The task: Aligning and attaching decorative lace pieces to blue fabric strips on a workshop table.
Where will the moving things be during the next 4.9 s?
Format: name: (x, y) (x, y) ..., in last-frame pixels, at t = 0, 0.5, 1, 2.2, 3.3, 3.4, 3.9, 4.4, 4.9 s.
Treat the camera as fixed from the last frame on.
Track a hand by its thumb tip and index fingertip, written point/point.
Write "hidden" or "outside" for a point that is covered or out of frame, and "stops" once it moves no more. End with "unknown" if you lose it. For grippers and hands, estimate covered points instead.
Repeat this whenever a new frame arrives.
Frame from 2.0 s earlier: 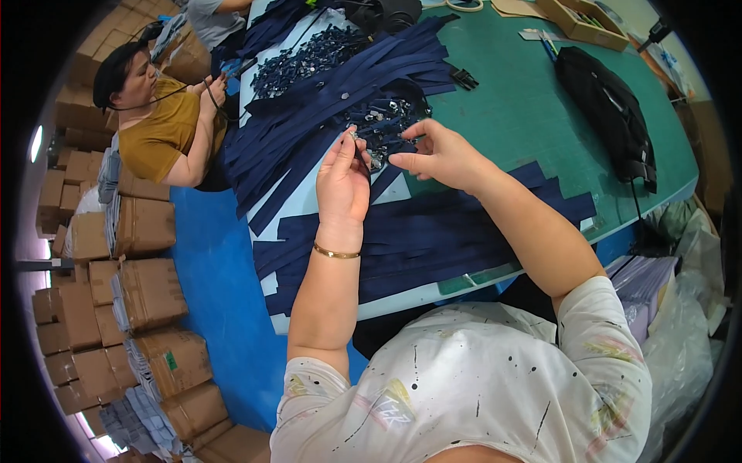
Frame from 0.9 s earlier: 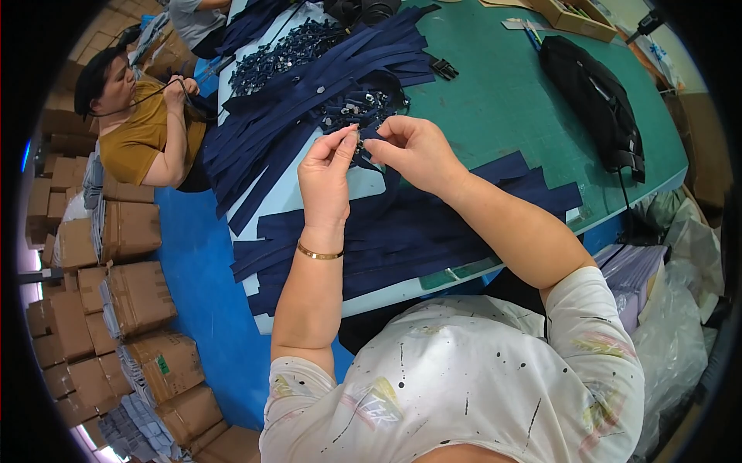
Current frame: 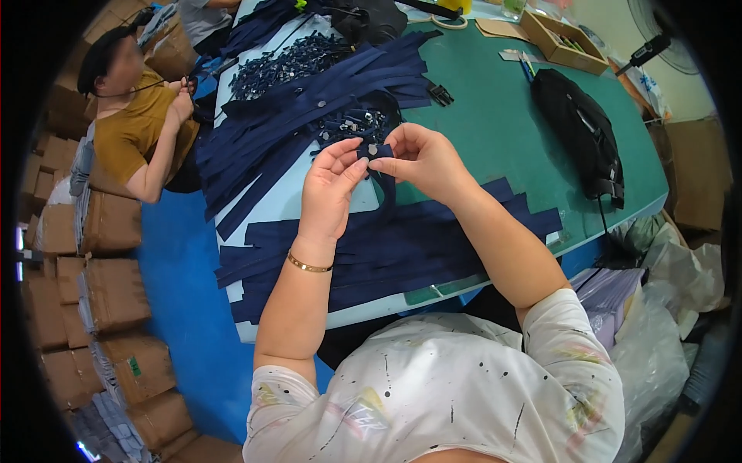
navy blue zipper strip: (388, 191) (385, 190) (373, 184) (379, 173) (371, 182) (374, 181) (374, 178) (361, 153) (339, 92)
left hand: (361, 159)/(360, 142) (375, 167)/(381, 163) (375, 163)/(382, 165) (379, 170)/(378, 166) (374, 171)/(377, 171) (377, 172)/(379, 174) (373, 169)/(379, 168) (348, 171)/(346, 180) (293, 123)/(270, 94)
right hand: (374, 165)/(384, 156) (385, 158)/(389, 138) (388, 160)/(381, 134) (387, 156)/(387, 150) (381, 163)/(390, 156) (382, 163)/(390, 158) (386, 148)/(388, 148) (421, 94)/(419, 100) (413, 61)/(418, 65)

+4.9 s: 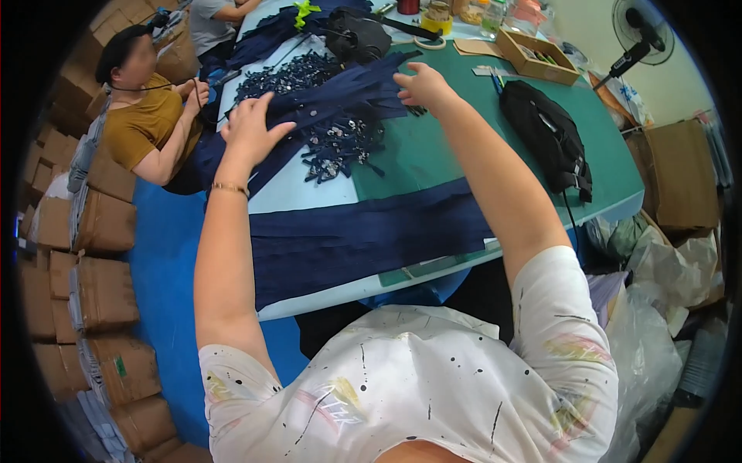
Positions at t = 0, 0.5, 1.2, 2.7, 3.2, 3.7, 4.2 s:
navy blue zipper strip: (365, 205) (407, 199) (384, 166) (334, 221) (340, 227) (351, 231) (350, 234)
left hand: (290, 126)/(272, 100) (385, 206)/(379, 195) (396, 195)/(408, 190) (332, 144)/(334, 149) (341, 154)/(346, 155) (355, 161)/(359, 158) (355, 165)/(357, 160)
right hand: (394, 77)/(400, 80) (449, 185)/(455, 175) (407, 137)/(400, 118) (363, 168)/(365, 157) (370, 142)/(359, 143) (367, 142)/(357, 148) (367, 148)/(360, 153)

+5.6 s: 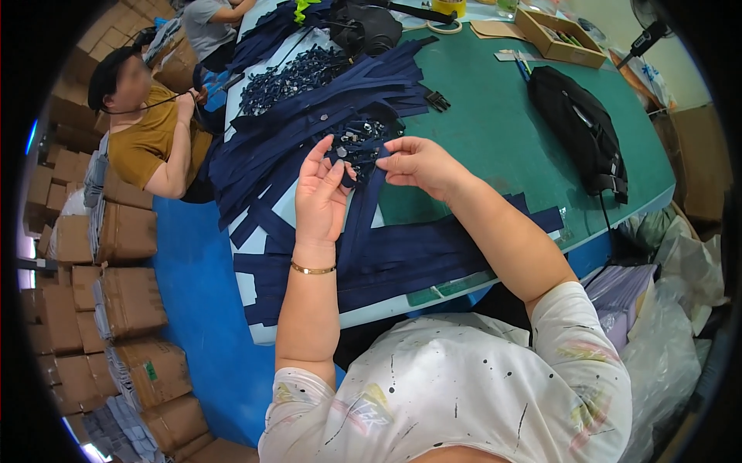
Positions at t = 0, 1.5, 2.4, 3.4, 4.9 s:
navy blue zipper strip: (354, 241) (378, 251) (376, 255) (383, 251) (378, 237)
small metal zipper slider: (341, 153) (367, 173) (361, 178) (369, 181) (371, 164)
left hand: (339, 164)/(336, 143) (364, 182)/(368, 164) (349, 175)/(357, 168) (362, 181)/(365, 174) (372, 177)/(384, 176)
right hand: (380, 161)/(381, 152) (375, 180)/(378, 182) (373, 180)/(376, 182) (376, 183)/(381, 185) (382, 173)/(370, 158)

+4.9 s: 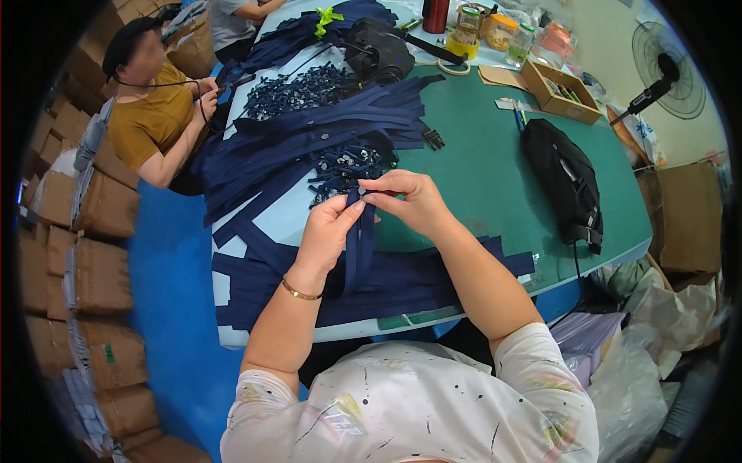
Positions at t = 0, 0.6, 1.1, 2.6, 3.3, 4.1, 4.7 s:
navy blue zipper strip: (357, 260) (348, 264) (347, 269) (349, 259) (366, 217) (333, 121) (333, 121)
navy blue zipper strip: hidden hidden hidden hidden hidden (359, 251) (377, 252)
left hand: (360, 202)/(371, 203) (361, 203)/(366, 208) (362, 204)/(366, 207) (363, 206)/(372, 207) (371, 212)/(373, 218) (282, 166)/(274, 137) (367, 252)/(363, 246)
right hand: (370, 200)/(362, 184) (368, 197)/(364, 187) (367, 201)/(365, 193) (376, 178)/(371, 177) (396, 162)/(395, 161) (421, 118)/(415, 120) (403, 256)/(405, 246)

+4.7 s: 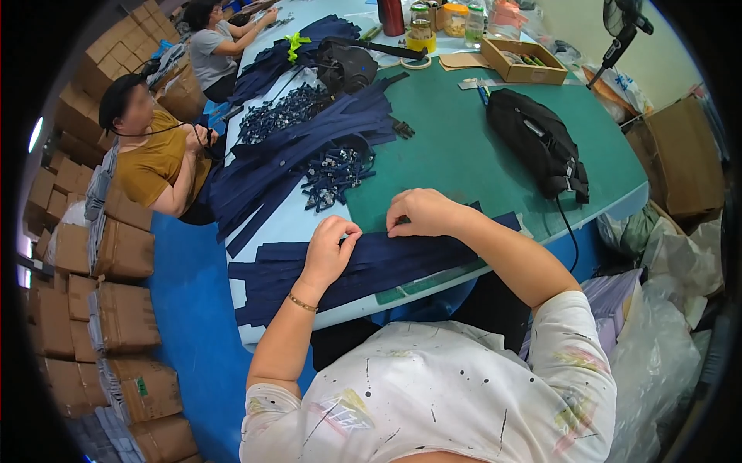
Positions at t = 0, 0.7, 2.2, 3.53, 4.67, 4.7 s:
navy blue zipper strip: (371, 237) (369, 223) (366, 210) (339, 226) (349, 230) (349, 230)
left hand: (360, 237)/(356, 233) (346, 233)/(344, 229) (372, 192)/(377, 186) (321, 183)/(332, 181) (345, 189)/(346, 185) (345, 190)/(346, 186)
right hand: (393, 235)/(394, 227) (413, 217)/(400, 188) (387, 178)/(387, 165) (366, 182)/(364, 173) (354, 184)/(345, 176) (356, 183)/(347, 175)

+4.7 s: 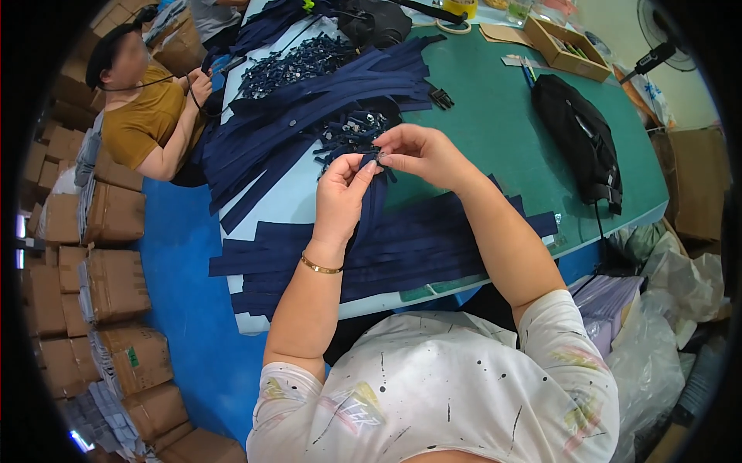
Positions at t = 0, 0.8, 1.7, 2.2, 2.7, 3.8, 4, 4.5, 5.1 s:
navy blue zipper strip: (371, 211) (374, 212) (354, 200) (366, 213) (370, 218) stops
small metal zipper slider: (380, 155) (374, 158) (324, 147) (360, 156) (365, 163) stops
left hand: (372, 164)/(373, 159) (374, 171)/(370, 163) (332, 155)/(326, 137) (356, 163)/(360, 144) (357, 169)/(367, 151) (359, 168)/(360, 161) (359, 168)/(360, 161) (362, 166)/(365, 163) (369, 170)/(374, 176)
right hand: (386, 157)/(375, 145) (386, 161)/(376, 153) (382, 157)/(378, 144) (373, 161)/(370, 155) (375, 172)/(383, 164) (375, 164)/(365, 152) stops

